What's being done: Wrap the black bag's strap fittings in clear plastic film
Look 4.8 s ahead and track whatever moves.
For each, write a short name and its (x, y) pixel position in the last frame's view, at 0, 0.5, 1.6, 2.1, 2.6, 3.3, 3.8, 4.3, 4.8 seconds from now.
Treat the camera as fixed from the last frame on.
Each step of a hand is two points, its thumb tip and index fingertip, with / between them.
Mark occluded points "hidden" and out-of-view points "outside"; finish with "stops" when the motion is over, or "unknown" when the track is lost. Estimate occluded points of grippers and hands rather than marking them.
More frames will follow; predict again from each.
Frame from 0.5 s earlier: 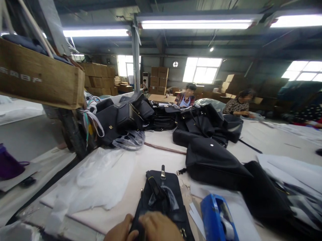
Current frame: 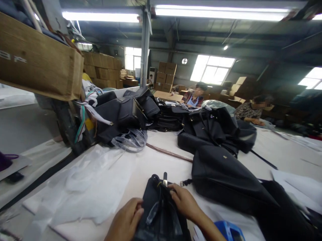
black bag with straps and gold fittings: (161, 218) (164, 204) (169, 198) (169, 194) (169, 191) (166, 198) (167, 203) (168, 209) outside
small yellow rubber band: (160, 184) (165, 180) (167, 180) (167, 176) (165, 176) hidden hidden hidden (166, 169)
left hand: (142, 208)/(144, 203) (165, 184)/(162, 179) (167, 184)/(166, 178) (167, 179)/(169, 183) (166, 177)/(166, 175) (156, 166)/(148, 156) (155, 172)/(155, 172) (159, 159)/(158, 153) outside/(136, 225)
right hand: (173, 193)/(168, 191) (171, 189)/(168, 184) (174, 183)/(172, 182) (177, 167)/(176, 169) (187, 151)/(188, 153) (197, 170)/(195, 173) (209, 190)/(204, 192) (209, 199)/(203, 198) outside

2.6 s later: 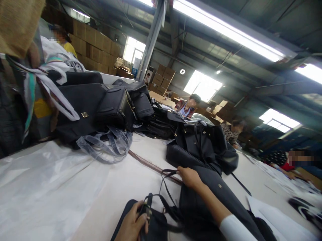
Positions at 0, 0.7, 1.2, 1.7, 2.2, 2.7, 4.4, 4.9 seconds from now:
black bag with straps and gold fittings: (146, 226) outside outside outside outside outside outside outside
small yellow rubber band: (145, 206) hidden hidden hidden (148, 191) stops
left hand: (148, 211)/(147, 205) (137, 193)/(128, 174) (133, 198)/(133, 197) (144, 183)/(143, 171) outside unknown
right hand: (179, 172)/(179, 173) (200, 217)/(193, 218) outside outside unknown

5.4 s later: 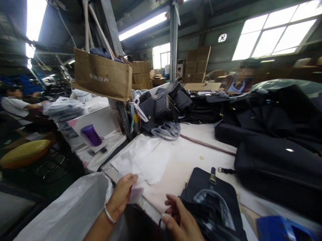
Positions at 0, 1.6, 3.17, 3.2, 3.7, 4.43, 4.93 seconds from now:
black bag with straps and gold fittings: (211, 211) (211, 211) (211, 211) (211, 211) (202, 240) (211, 236) (209, 228)
clear plastic film sleeve: (137, 187) outside (129, 216) (128, 219) (124, 220) (129, 220) (129, 211)
right hand: (159, 215)/(164, 193) outside unknown

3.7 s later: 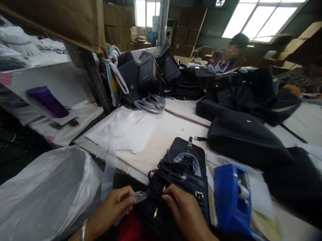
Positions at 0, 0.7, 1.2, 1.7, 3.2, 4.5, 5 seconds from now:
black bag with straps and gold fittings: (179, 186) (186, 183) (188, 180) (190, 175) (198, 181) (199, 178) (197, 176)
clear plastic film sleeve: (108, 184) (114, 182) (113, 175) (110, 176) (111, 187) (106, 184) (108, 184)
left hand: (137, 196)/(133, 205) (154, 194)/(157, 189) (158, 181)/(157, 186) (151, 186)/(148, 191) (156, 184)/(158, 195) (160, 171)/(160, 183) (159, 168)/(160, 181)
right hand: (169, 195)/(167, 199) (172, 176)/(167, 177) unknown

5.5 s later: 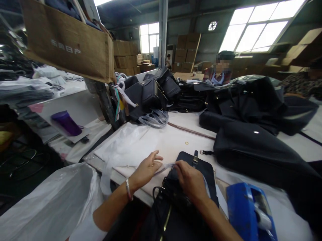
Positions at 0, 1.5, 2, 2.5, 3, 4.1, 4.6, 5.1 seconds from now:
black bag with straps and gold fittings: (185, 202) (178, 192) (178, 192) (178, 192) (178, 192) (178, 192) (178, 192) (191, 202)
clear plastic film sleeve: (126, 171) (187, 161) stops
clear plastic film sleeve: hidden (133, 178) (144, 176) (152, 161) (171, 166) (148, 192) (139, 205) (134, 186)
left hand: (162, 163)/(161, 152) (136, 188)/(136, 197) (139, 172)/(139, 175) (138, 166)/(136, 175) (139, 170)/(148, 188) (159, 204)/(159, 201) (150, 205)/(146, 207) (147, 205)/(143, 208)
right hand: (178, 167)/(177, 168) (139, 181)/(142, 187) (153, 175)/(154, 186) (179, 169)/(180, 180) (195, 174)/(194, 182) (167, 196)/(170, 206) (160, 203)/(162, 211) (169, 195)/(171, 197)

